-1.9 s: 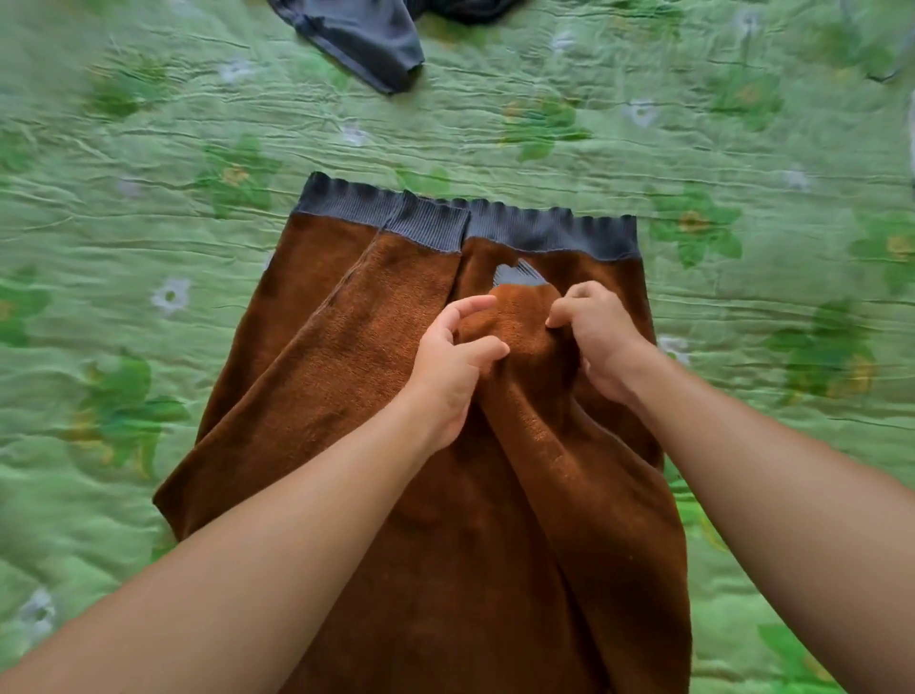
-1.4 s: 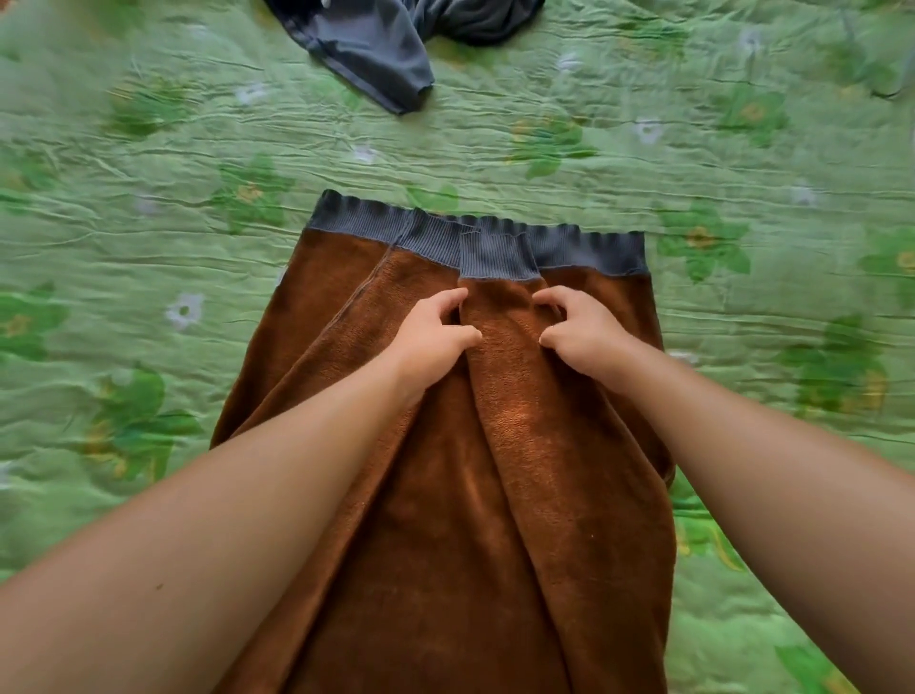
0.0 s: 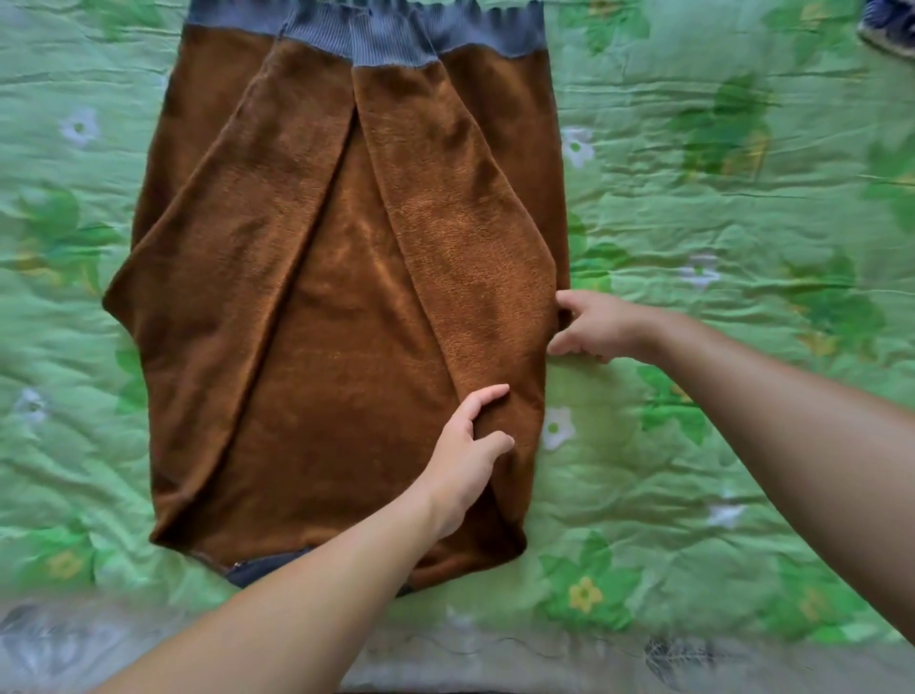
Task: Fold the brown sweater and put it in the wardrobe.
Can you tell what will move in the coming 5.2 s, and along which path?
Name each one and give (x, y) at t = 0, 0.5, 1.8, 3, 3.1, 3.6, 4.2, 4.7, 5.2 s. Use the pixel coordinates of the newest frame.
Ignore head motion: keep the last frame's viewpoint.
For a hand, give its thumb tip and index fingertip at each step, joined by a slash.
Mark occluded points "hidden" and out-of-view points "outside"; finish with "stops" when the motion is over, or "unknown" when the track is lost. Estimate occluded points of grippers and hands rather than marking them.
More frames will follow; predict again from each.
brown sweater with grey trim: (347, 293) (351, 297) (358, 295) (365, 208) (361, 207) (357, 337) (358, 344) (360, 344) (351, 331)
left hand: (511, 442)/(515, 389) (511, 439)/(512, 391) (126, 502)/(192, 456) (209, 326)/(221, 246) (183, 300)/(212, 249) (139, 480)/(195, 413) (172, 337)/(176, 323) (203, 321)/(203, 312) (141, 267)/(153, 264)
right hand: (546, 351)/(542, 332) (533, 343)/(529, 323) (530, 503)/(481, 458) (498, 308)/(484, 284) (496, 311)/(486, 289) (523, 484)/(485, 441) (513, 345)/(527, 333) (481, 330)/(494, 330) (506, 262)/(527, 270)

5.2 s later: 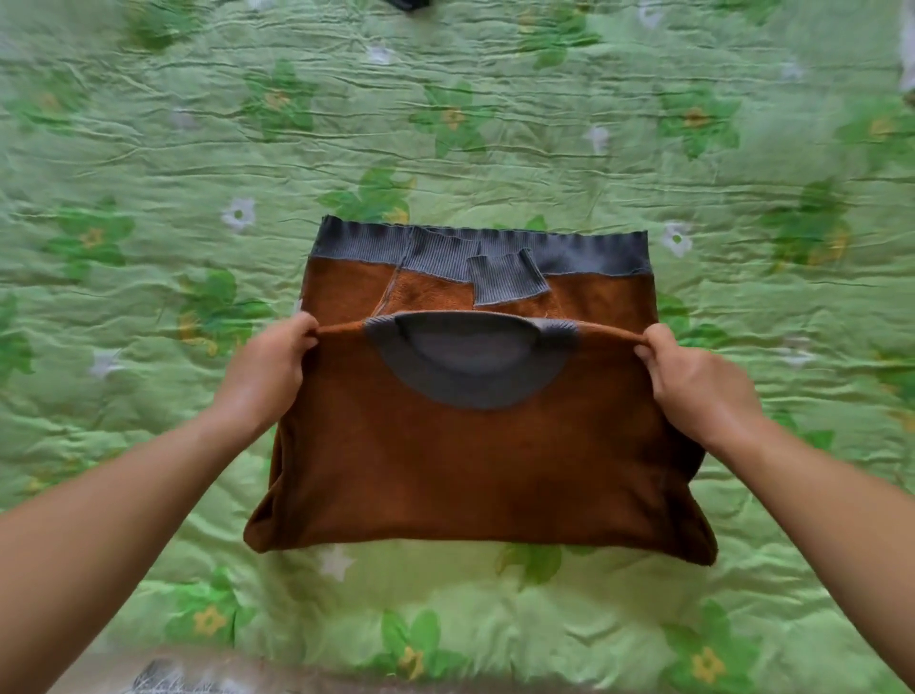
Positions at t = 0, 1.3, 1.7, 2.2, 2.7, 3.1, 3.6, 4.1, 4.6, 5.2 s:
brown sweater with grey trim: (479, 401) (481, 361) (481, 361) (482, 365) (454, 394) (536, 368) (565, 365) (569, 366) (574, 370) (475, 408)
left hand: (303, 342)/(316, 341) (434, 411)/(432, 359) (369, 431)/(356, 378) (311, 438)/(279, 406) (304, 458)/(299, 433) (589, 466)/(552, 424) (688, 488)/(645, 428) (536, 442)/(468, 408) (524, 468)/(497, 435) (367, 335)/(343, 289)
right hand: (637, 348)/(653, 354) (493, 428)/(508, 369) (543, 434)/(563, 376) (396, 345)/(376, 315) (344, 300)/(325, 296) (554, 287)/(531, 280) (629, 320)/(628, 321) (615, 313)/(643, 300) (626, 327)/(641, 312) (504, 478)/(510, 492)

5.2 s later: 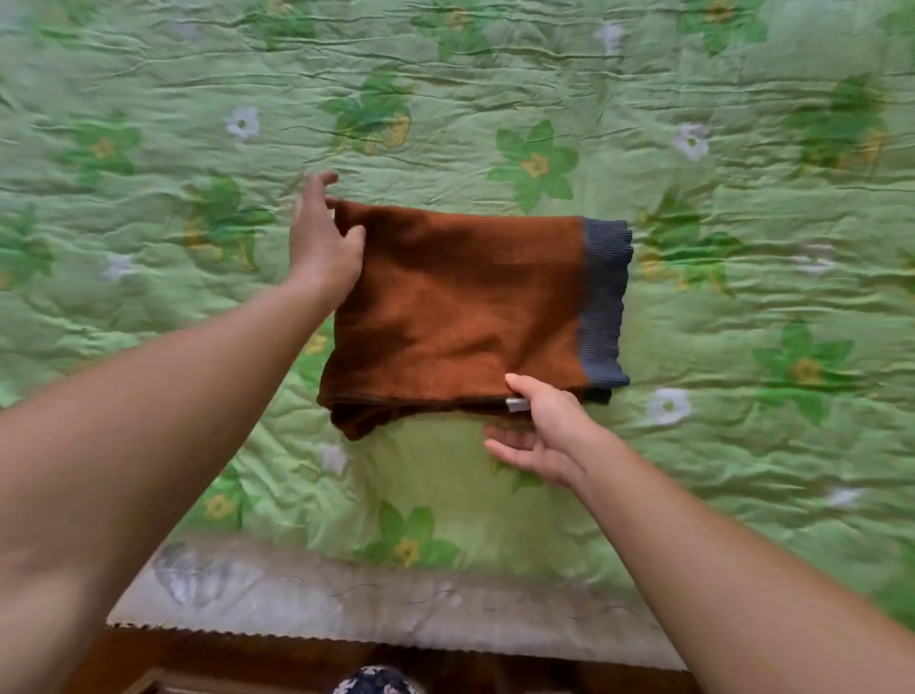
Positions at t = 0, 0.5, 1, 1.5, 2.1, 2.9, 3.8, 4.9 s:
left hand: (363, 234)/(340, 185) (416, 345)/(386, 295) (396, 312)/(366, 257) (396, 297)/(373, 246) (374, 320)/(374, 271) unknown
right hand: (499, 378)/(505, 397) (471, 342)/(488, 278) (484, 306)/(506, 242) (521, 309)/(554, 253) (568, 324)/(577, 317) unknown

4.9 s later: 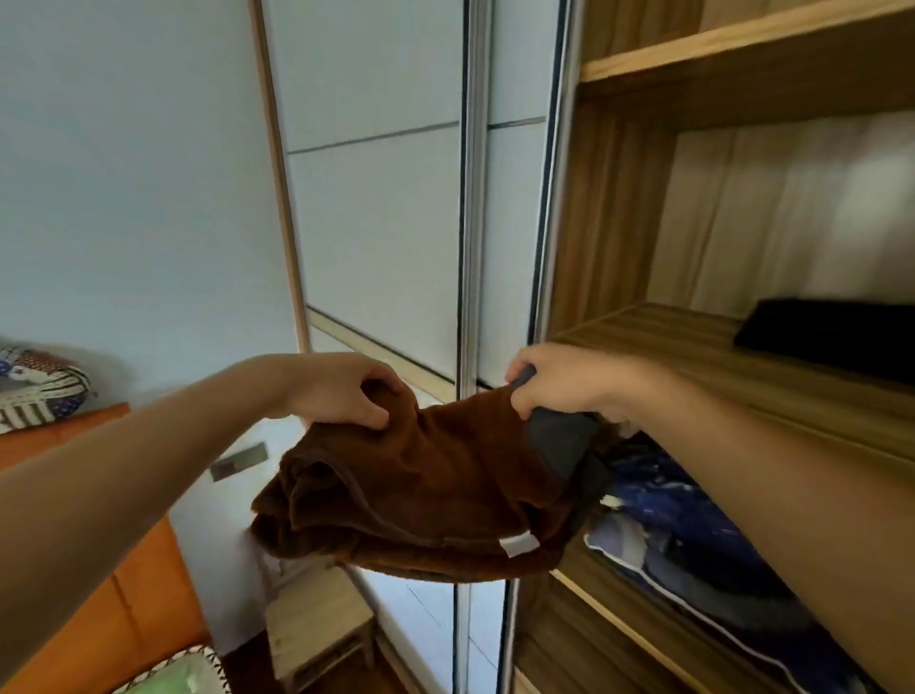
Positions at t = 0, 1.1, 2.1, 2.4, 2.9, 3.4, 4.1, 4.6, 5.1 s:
brown sweater with grey trim: (436, 484) (772, 376) (868, 330) (865, 337) (861, 340) (873, 324) (867, 317) (835, 305) (835, 305)
left hand: (390, 417)/(409, 393) (718, 307)/(738, 292) (781, 299)/(785, 288) (837, 290)/(819, 270) (839, 293)/(813, 290) (836, 323)/(812, 297) (833, 334)/(811, 298) (801, 350)/(801, 332) (857, 439)/(873, 422)
right hand: (516, 411)/(504, 390) outside outside outside (903, 302)/outside (884, 321)/outside (863, 348)/outside (891, 370)/outside outside

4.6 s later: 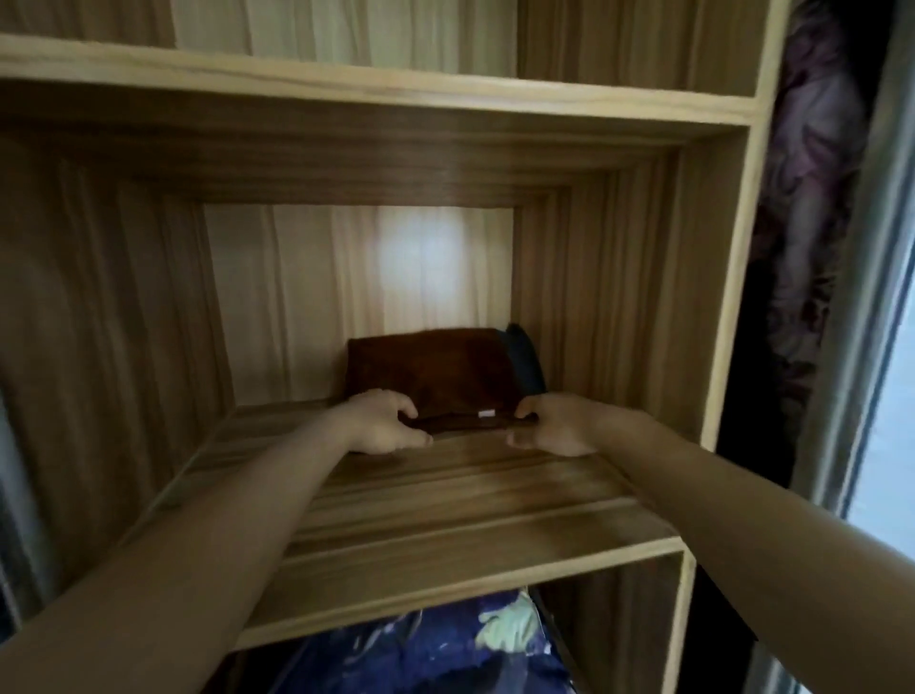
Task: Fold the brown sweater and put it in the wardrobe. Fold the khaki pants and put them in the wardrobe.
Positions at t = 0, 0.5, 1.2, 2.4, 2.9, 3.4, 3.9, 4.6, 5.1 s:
left hand: (434, 439)/(418, 413) (553, 548)/(537, 509) outside outside outside outside unknown
right hand: (500, 434)/(510, 411) (693, 593)/(686, 549) outside outside unknown

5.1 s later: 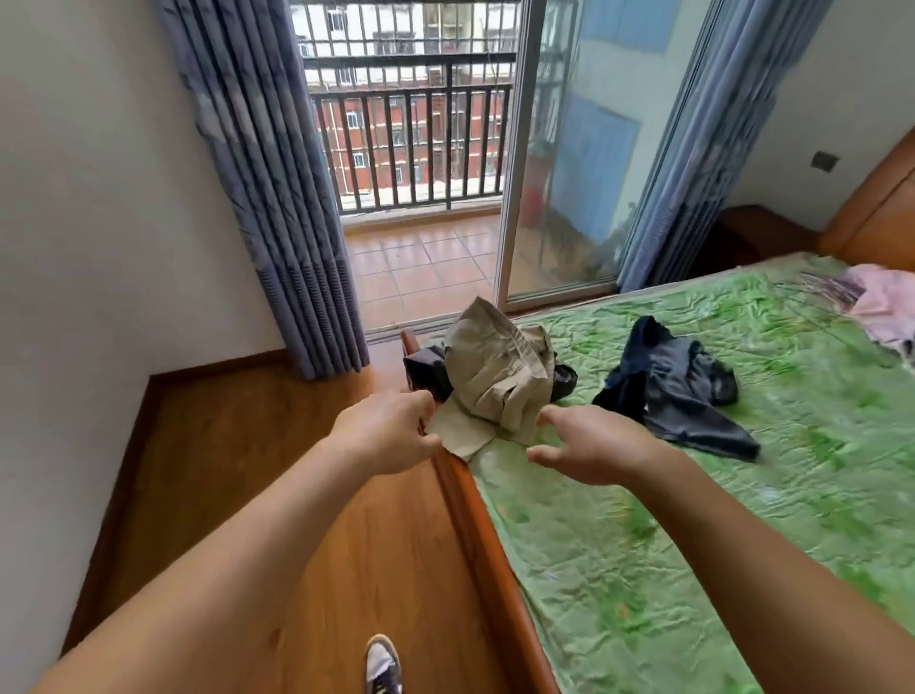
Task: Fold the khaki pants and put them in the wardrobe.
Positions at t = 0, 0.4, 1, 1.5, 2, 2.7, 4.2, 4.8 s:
khaki pants: (495, 376) (495, 376) (494, 373) (490, 397) (486, 398) (589, 304) (776, 151) (802, 117)
left hand: (445, 430)/(436, 406) (440, 337)/(440, 323) (472, 306)/(480, 297) (472, 306)/(488, 303) (471, 304)/(473, 306) (571, 159)/(582, 162) outside outside
right hand: (523, 451)/(538, 426) (496, 361)/(513, 353) (522, 336)/(538, 334) (528, 369)/(535, 369) (524, 365)/(525, 362) (674, 224)/(671, 228) outside outside

